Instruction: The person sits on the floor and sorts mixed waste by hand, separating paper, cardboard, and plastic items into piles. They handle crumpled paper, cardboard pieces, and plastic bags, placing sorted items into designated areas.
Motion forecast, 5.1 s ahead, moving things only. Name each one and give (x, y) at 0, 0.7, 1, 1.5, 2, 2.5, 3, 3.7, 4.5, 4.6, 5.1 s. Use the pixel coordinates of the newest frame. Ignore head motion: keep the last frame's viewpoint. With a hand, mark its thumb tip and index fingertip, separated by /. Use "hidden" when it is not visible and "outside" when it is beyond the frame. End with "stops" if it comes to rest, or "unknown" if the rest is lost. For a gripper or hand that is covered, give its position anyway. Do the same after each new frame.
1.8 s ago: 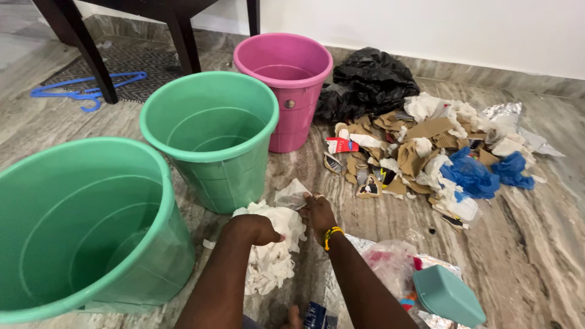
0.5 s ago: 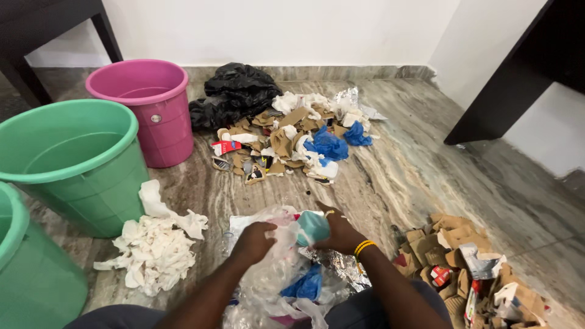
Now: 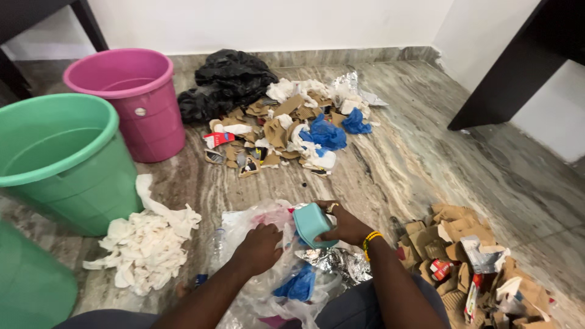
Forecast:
teal plastic container: (314, 225) (292, 242) (292, 240) (296, 232) stops
heap of crumpled white tissues: (144, 250) (144, 250) (144, 250) (144, 250) (153, 253) (145, 254) (134, 256) (159, 249) (146, 241) (152, 239) (148, 242)
long white tissue piece: (163, 207) (163, 207) (163, 207) (163, 207) (153, 204) (141, 223) hidden hidden hidden hidden hidden
clear plastic bag with red print: (262, 238) (253, 244) (256, 250) (247, 224) stops
left hand: (280, 252)/(280, 239) (279, 238)/(278, 227) (279, 238)/(277, 237) (161, 244)/(146, 201) (169, 247)/(154, 244) (150, 235)/(152, 237) (145, 244)/(144, 221) (150, 259)/(145, 221) (152, 254)/(143, 217) stops
right hand: (318, 241)/(315, 204) (305, 260)/(289, 222) (303, 258)/(290, 217) (250, 224)/(240, 203) (183, 223)/(179, 217) (150, 255)/(153, 219) (153, 261)/(147, 240) (185, 233)/(192, 229) (168, 237)/(169, 211) (184, 236)/(184, 214) (171, 241)/(166, 231)

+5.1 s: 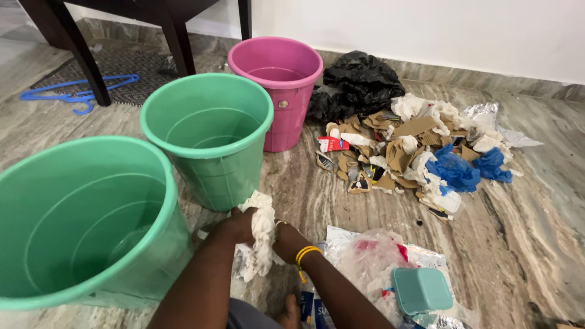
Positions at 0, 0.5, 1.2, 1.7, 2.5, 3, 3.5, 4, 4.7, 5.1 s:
heap of crumpled white tissues: (259, 236) (258, 235) (257, 239) (254, 237) (250, 239) (243, 231) (261, 246) (245, 229) stops
crumpled white tissue strip: (420, 169) (420, 169) (420, 169) (420, 169) (420, 169) (420, 169) (420, 169) (420, 169) (421, 167) (450, 155)
left hand: (254, 246)/(255, 208) (252, 239)/(253, 213) (250, 242)/(251, 212) (250, 240)/(254, 206) (239, 239)/(229, 203) (230, 266)/(227, 241) (268, 227)/(254, 197) (353, 224)/(360, 191) (406, 206)/(410, 184) (423, 197)/(419, 167)
right hand: (275, 240)/(272, 228) (268, 239)/(276, 236) (280, 220)/(291, 224) (264, 233)/(272, 213) (279, 283)/(267, 211) (263, 264)/(253, 209) (272, 241)/(273, 202) (376, 225)/(377, 212) (412, 184)/(416, 174) (456, 182)/(461, 165)

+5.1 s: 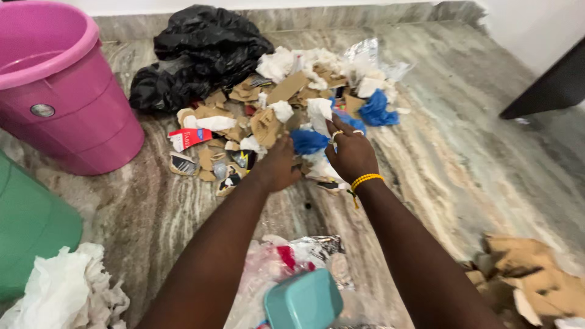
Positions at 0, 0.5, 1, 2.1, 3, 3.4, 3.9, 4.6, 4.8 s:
heap of crumpled white tissues: (69, 294) (69, 294) (69, 294) (69, 294) (69, 294) (69, 294) (74, 309) outside outside
crumpled white tissue strip: (319, 114) (344, 135) (322, 138) (279, 152) (86, 241) (42, 277) (81, 269) hidden hidden
white paper napkin: hidden hidden (341, 153) (304, 180) stops
large crumpled blue plastic bag: (324, 134) (343, 133) (328, 140) stops
left hand: (305, 173)/(292, 137) (340, 128)/(332, 111) (290, 129)/(284, 113) (272, 166)/(257, 157) (65, 239)/(88, 212) (48, 280)/(52, 268) (65, 305)/(62, 277) (50, 288)/(48, 275) (94, 258)/(109, 237)
right hand: (328, 148)/(328, 125) (367, 154)/(373, 143) (371, 148)/(367, 152) (333, 151)/(341, 138) (85, 248)/(82, 219) (29, 313)/(36, 286) outside/(66, 297) outside/(40, 294) (145, 250)/(139, 232)

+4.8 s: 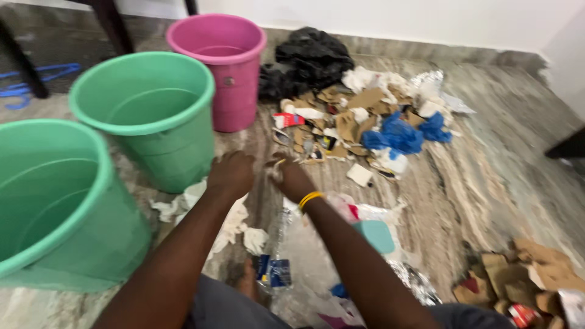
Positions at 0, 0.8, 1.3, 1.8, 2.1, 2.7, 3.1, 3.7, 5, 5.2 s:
white paper napkin: (359, 175) (354, 180) (355, 152) (328, 167) (324, 161) (321, 183) (340, 189) (328, 183) (328, 196) (325, 195)
left hand: (248, 170)/(253, 162) (337, 176)/(336, 175) (339, 158)/(342, 161) (319, 172)/(321, 173) (307, 174)/(310, 174) (325, 187)/(320, 177) (337, 197)/(334, 192) (335, 197)/(330, 203) (316, 184)/(312, 175) (314, 182)/(308, 177)
right hand: (270, 176)/(267, 165) (360, 186)/(364, 184) (371, 160)/(374, 159) (358, 180)/(354, 176) (366, 192)/(367, 185) (343, 210)/(345, 206) (346, 208)/(354, 210) (345, 204)/(351, 199) (380, 188)/(372, 189) (374, 192)/(364, 184)

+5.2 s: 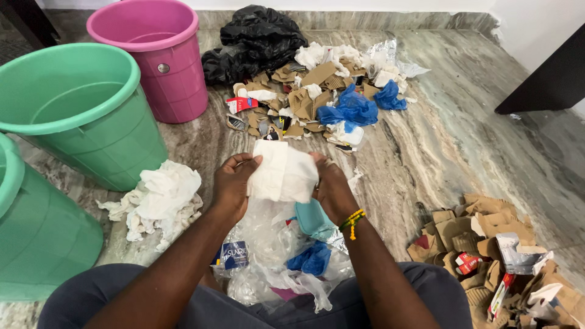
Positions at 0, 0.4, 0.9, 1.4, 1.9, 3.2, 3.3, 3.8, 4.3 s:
white paper napkin: (282, 174) (282, 173) (289, 162) (263, 162) (277, 180) (314, 171) (301, 163) (277, 157) (272, 178)
left hand: (258, 160)/(253, 156) (253, 159)/(251, 149) (236, 153)/(234, 144) (247, 144)/(236, 139) (268, 156)/(261, 143) (273, 162)/(275, 162) (265, 157)/(266, 155) (227, 141)/(228, 138) (234, 176)/(222, 114)
right hand: (315, 162)/(308, 156) (302, 171)/(309, 154) (332, 158)/(346, 146) (281, 175)/(285, 160) (288, 165)/(282, 161) (366, 139)/(332, 135) (362, 142)/(323, 138) (340, 153)/(348, 132) (309, 156)/(316, 150)

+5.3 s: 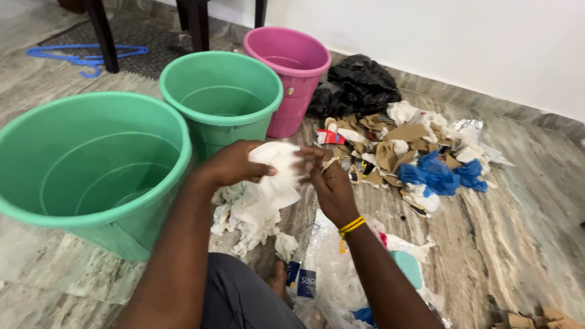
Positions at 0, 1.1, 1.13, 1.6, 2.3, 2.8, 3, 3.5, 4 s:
heap of crumpled white tissues: (245, 218) (243, 217) (243, 217) (229, 221) (216, 209) stops
white paper napkin: (276, 172) (251, 198) (252, 198) (247, 194) (218, 203) stops
small white tissue scrap: hidden hidden hidden hidden hidden (427, 199) (427, 199) (436, 204) (470, 210)
left hand: (272, 174)/(275, 157) (238, 200)/(230, 202) (238, 199)/(230, 202) (244, 186)/(234, 199) (316, 186)/(306, 162) (376, 217)/(383, 201) (393, 209)/(403, 194) (397, 211)/(408, 199) (460, 225)/(461, 191)
right hand: (307, 163)/(301, 148) (220, 228)/(237, 198) (220, 230)/(237, 197) (219, 218)/(232, 184) (306, 204)/(305, 179) (412, 224)/(412, 211) (419, 218)/(419, 205) (429, 207)/(433, 204) (488, 218)/(483, 211)

